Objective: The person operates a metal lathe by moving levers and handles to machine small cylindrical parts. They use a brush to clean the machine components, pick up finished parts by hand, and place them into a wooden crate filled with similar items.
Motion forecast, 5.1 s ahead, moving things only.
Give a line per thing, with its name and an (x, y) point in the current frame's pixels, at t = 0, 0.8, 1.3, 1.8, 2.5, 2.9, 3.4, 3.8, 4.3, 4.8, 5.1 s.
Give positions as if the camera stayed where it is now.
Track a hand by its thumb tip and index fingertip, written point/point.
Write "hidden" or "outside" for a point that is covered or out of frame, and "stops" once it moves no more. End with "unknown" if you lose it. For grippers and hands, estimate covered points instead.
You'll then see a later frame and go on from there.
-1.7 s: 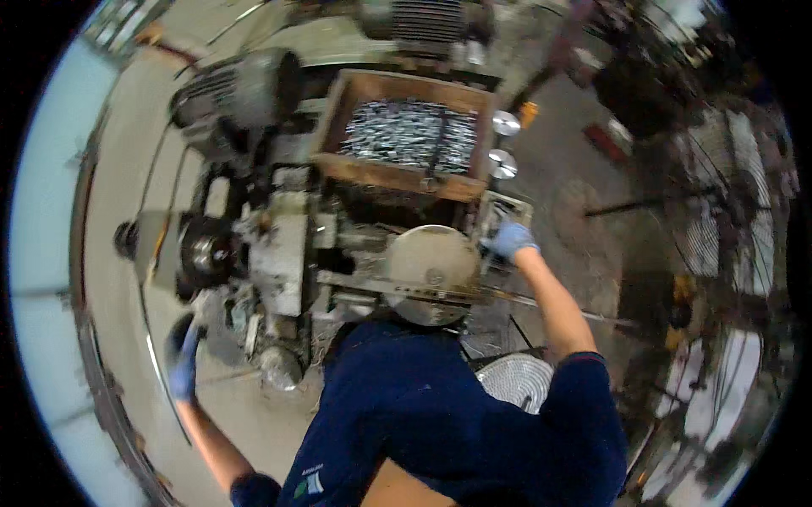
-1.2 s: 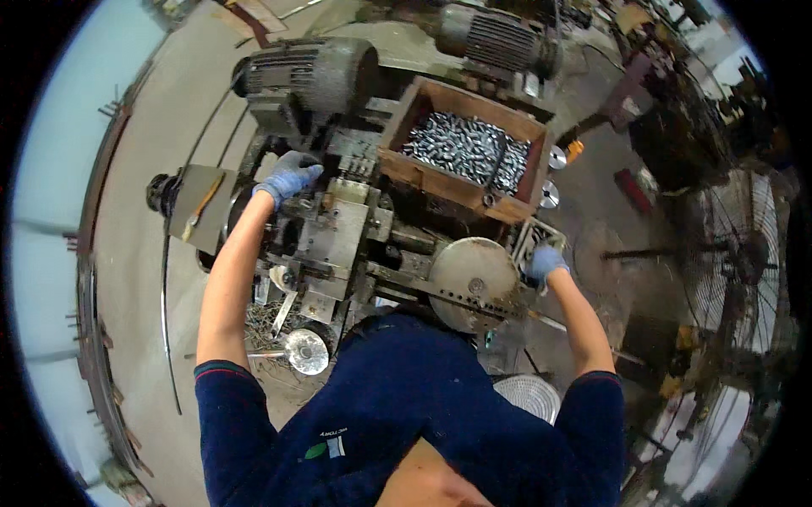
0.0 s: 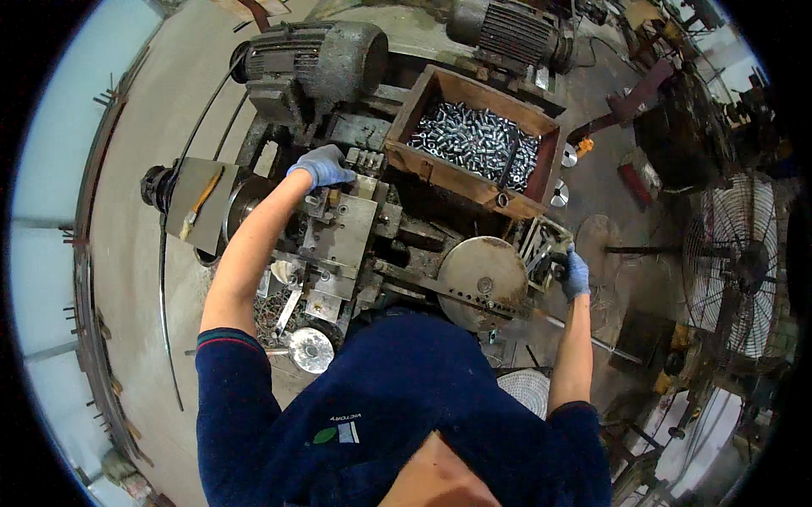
steel lever with small round hub: (269, 351) (269, 351) (269, 351) (269, 351) (269, 351) (269, 351) (269, 351) (254, 352) (244, 311) (239, 311) (245, 320)
long steel lever with large disc: (594, 341) (594, 341) (594, 341) (594, 341) (594, 341) (594, 341) (594, 341) (576, 330) (554, 364) (522, 399) (500, 408)
small metal wrench: (546, 262) (369, 172) (370, 168) (370, 169) (371, 171) (506, 218) (541, 268) hidden hidden hidden hidden
left hand: (352, 177)/(339, 160) (357, 176)/(343, 167) (358, 172)/(345, 164) (356, 176)/(342, 166) (354, 172)/(342, 161) (336, 159)/(334, 157) (222, 308)/(226, 301) (221, 341)/(230, 338) (222, 279)/(226, 276) (219, 285)/(224, 280) (214, 287)/(219, 283)
right hand: (571, 247)/(557, 254) (375, 198)/(387, 183) (363, 186)/(390, 185) unknown

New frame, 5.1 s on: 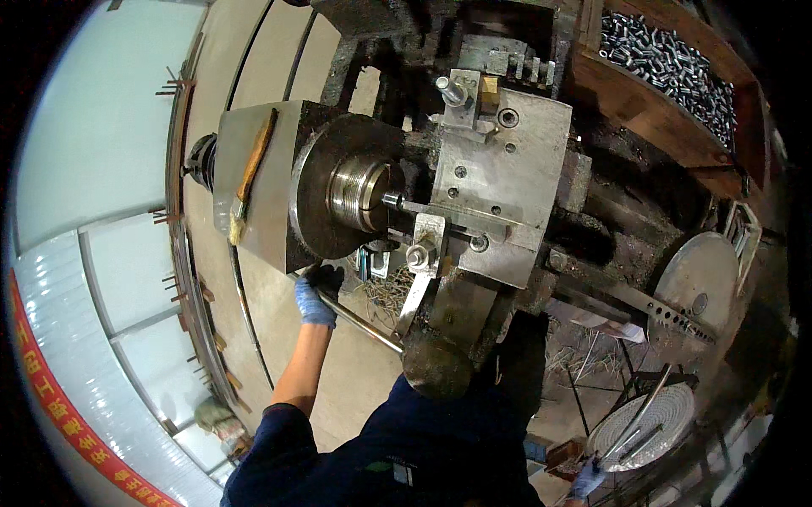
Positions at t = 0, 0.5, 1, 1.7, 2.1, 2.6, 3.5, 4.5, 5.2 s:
steel lever with small round hub: (351, 317) (354, 316) (354, 315) (350, 314) (340, 307) (348, 299) (362, 267) (349, 259) (347, 261)
long steel lever with large disc: (633, 421) (616, 413) (605, 412) (596, 401) (594, 399) (651, 403) (657, 400) (643, 396) (628, 398)
lathe tool slide block: (500, 177) (500, 177) (497, 179) (497, 181) (496, 180) (515, 164) (529, 139) (496, 105) (497, 107)
left hand: (311, 267)/(318, 260) (312, 262)/(317, 259) (311, 261)/(318, 258) (310, 263)/(315, 261) (311, 264)/(316, 260) (317, 254)/(322, 250) (370, 250)/(374, 235) (300, 227)/(307, 227) (304, 229)/(310, 229)
right hand: (596, 458)/(596, 455) (573, 453)/(571, 448) (545, 444)/(540, 447) (539, 433)/(530, 438) (543, 429)/(535, 435) (614, 448)/(622, 444) (629, 442)/(632, 447) (607, 455)/(610, 460) (583, 454)/(584, 462)

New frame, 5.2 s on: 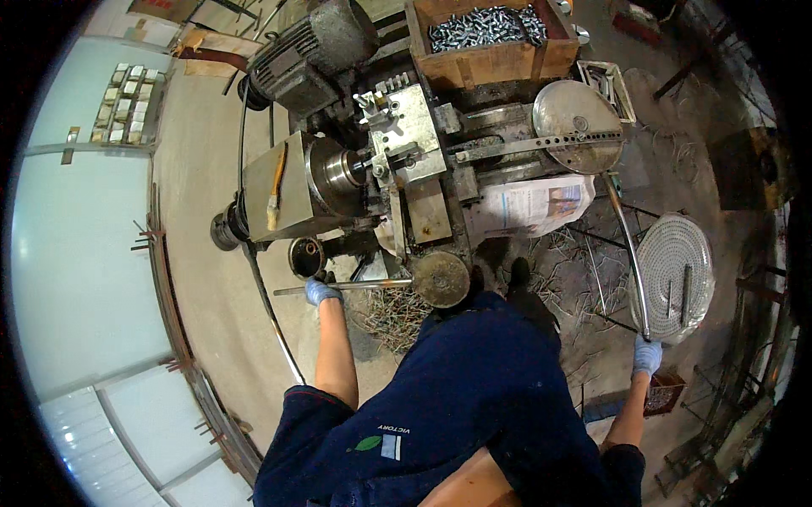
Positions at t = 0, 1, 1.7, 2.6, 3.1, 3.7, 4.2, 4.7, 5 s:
long steel lever with large disc: (632, 257) (625, 257) (618, 264) (614, 263) (612, 263) (609, 264) stops
right hand: (640, 333)/(649, 343) (626, 339)/(633, 346) (616, 339)/(624, 352) (610, 337)/(617, 353) (604, 340)/(612, 353) (600, 339)/(606, 355) (594, 338)/(598, 353) stops

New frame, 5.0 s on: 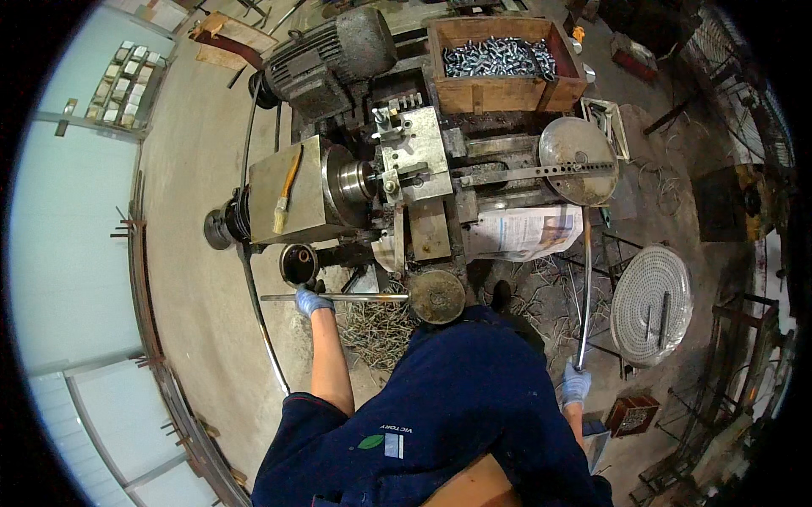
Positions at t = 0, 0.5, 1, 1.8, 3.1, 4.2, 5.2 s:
long steel lever with large disc: (587, 289) (585, 290) (584, 291) (580, 290) (574, 291) (570, 289) (568, 278)
right hand: (570, 358)/(573, 372) (566, 359)/(568, 370) (560, 359)/(563, 371) (553, 356)/(554, 365) (544, 357)/(542, 366) (544, 362)/(540, 362) (542, 337)/(542, 342)

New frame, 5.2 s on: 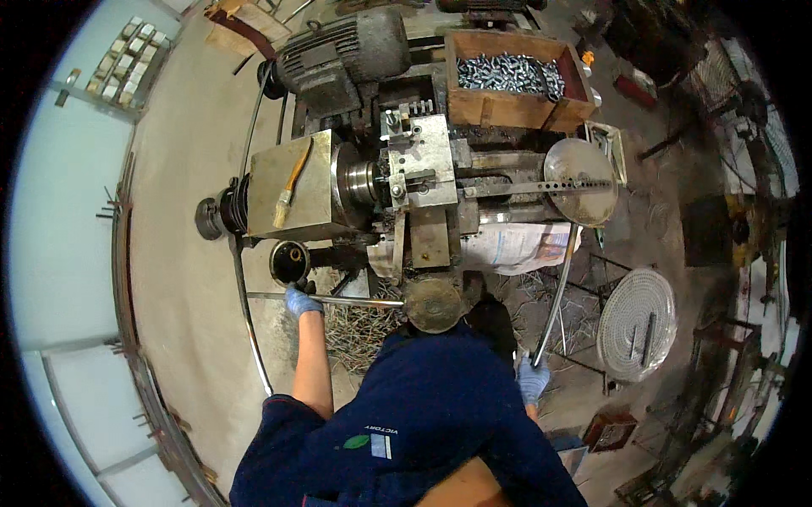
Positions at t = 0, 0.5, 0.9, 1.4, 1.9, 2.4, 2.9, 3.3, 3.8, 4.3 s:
steel lever with small round hub: (337, 300) (333, 305) (338, 308) (341, 307) (352, 305) (352, 305) (348, 303) (338, 333) (402, 272) (402, 272)
long steel lever with large disc: (560, 295) (607, 293) (640, 252) (658, 206) (674, 205) stops
lathe tool slide block: (421, 161) (417, 168) (421, 171) (424, 172) (445, 166) (445, 166) (445, 166) (423, 188) (435, 165) (435, 165)
left hand: (291, 280)/(297, 277) (288, 288)/(292, 288) (297, 293)/(301, 291) (311, 299)/(320, 298) (333, 292)/(328, 286) (351, 289)/(347, 283) (288, 306)/(295, 299) (298, 320)/(303, 324) (296, 237)/(294, 231) (382, 109)/(381, 115)
right hand: (530, 352)/(529, 357) (605, 350)/(611, 352) (666, 280)/(674, 279) (664, 212)/(677, 204) (617, 294)/(623, 292) (612, 295)/(618, 298) (644, 200)/(643, 204) (615, 160)/(616, 165) (590, 156)/(601, 155) (585, 158)/(600, 166)

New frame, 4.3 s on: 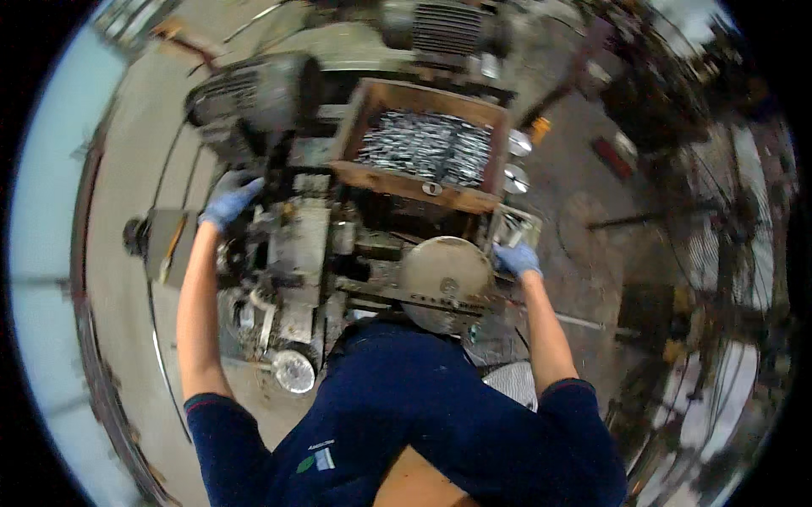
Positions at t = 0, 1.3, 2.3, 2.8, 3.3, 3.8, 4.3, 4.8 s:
small metal wrench: hidden (532, 244) (325, 191) (323, 192) (323, 191) (306, 195) (299, 184) (308, 200)
left hand: (262, 181)/(267, 181) (308, 198)/(299, 194) (312, 199)/(303, 194) (311, 202)/(299, 196) (313, 203)/(298, 194) (315, 200)/(300, 188) stops
right hand: (495, 246)/(515, 255) (539, 231)/(531, 240) (334, 209)/(346, 198) (328, 211)/(345, 202) (330, 220)/(343, 198) (319, 205)/(326, 203) (312, 202)/(318, 197) (320, 209)/(330, 204)

